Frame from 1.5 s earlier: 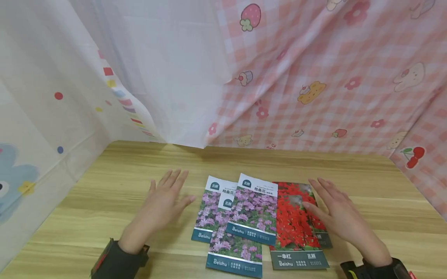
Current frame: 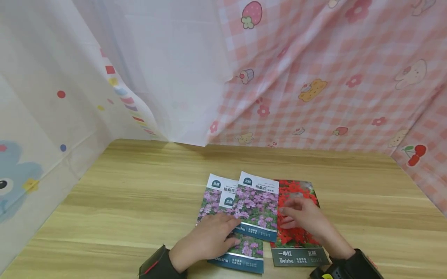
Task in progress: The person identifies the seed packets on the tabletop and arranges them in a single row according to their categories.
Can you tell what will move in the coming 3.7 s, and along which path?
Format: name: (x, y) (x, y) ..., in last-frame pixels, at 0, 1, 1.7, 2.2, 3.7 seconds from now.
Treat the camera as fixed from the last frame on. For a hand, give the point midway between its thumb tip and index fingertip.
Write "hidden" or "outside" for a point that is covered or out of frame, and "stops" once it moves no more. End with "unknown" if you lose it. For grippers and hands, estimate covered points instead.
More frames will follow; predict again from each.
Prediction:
purple flower seed packet: (256, 206) (256, 206) (255, 205) (252, 202) (230, 193)
left hand: (240, 227) (240, 232) (240, 229) (230, 206) (208, 192)
right hand: (278, 205) (272, 208) (271, 208) (268, 206) (252, 207)

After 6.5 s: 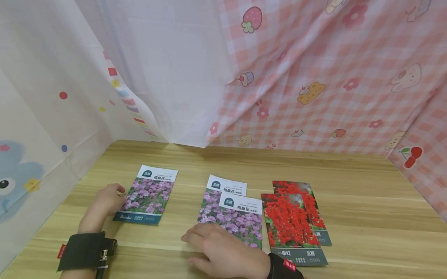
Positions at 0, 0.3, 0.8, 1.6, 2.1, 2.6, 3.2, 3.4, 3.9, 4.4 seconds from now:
right hand: (186, 244) (192, 238) (208, 222) (232, 208) (242, 206) (249, 213) (250, 226) (250, 232) stops

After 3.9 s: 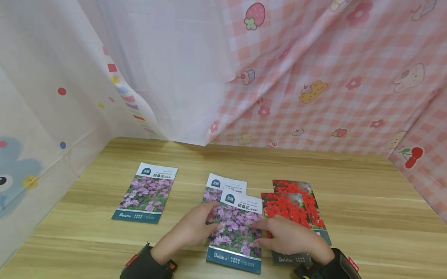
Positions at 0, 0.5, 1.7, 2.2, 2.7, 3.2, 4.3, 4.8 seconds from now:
purple flower seed packet: (236, 230) (238, 230) (238, 229) (233, 224) (229, 214) (220, 202) (201, 188) (193, 187)
left hand: (221, 212) (220, 216) (220, 220) (215, 215) (210, 207) (198, 198) (178, 187) (170, 184)
right hand: (249, 232) (248, 233) (250, 226) (256, 222) (253, 222) (247, 218) (223, 205) (216, 203)

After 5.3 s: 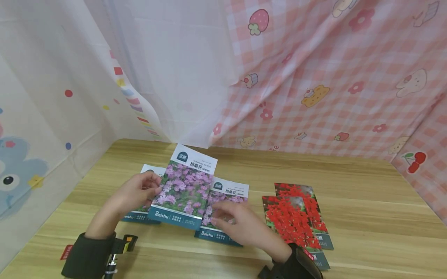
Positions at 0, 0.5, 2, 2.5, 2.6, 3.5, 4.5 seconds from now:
purple flower seed packet: (184, 187) (179, 190) (190, 201) stops
purple flower seed packet: (221, 205) (224, 210) (234, 206) stops
left hand: (164, 185) (161, 188) (172, 195) (174, 196) (174, 195) (188, 212) (188, 211)
right hand: (210, 212) (199, 231) (214, 240) (207, 236) (206, 236) (201, 242) (201, 240)

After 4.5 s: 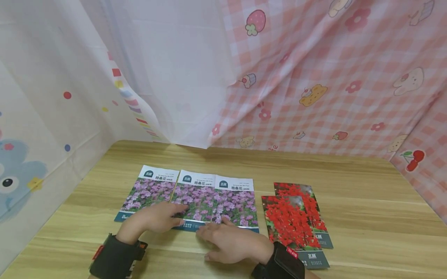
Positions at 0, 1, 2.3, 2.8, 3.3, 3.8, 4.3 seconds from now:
left hand: (187, 212) (205, 214) (224, 244) unknown
right hand: (200, 240) (230, 224) (240, 232) stops

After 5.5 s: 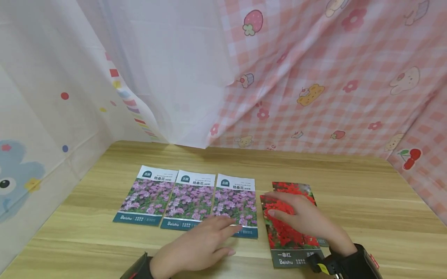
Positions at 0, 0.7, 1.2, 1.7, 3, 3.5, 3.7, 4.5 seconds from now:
red flower seed packet: (289, 232) (289, 232) (289, 232) (289, 232) (293, 230) (291, 228) (291, 227) (293, 222)
left hand: (237, 234) (252, 249) (265, 257) (278, 268) unknown
right hand: (263, 200) (289, 188) (298, 187) (296, 190) (298, 209) (300, 209) (300, 209) (302, 203)

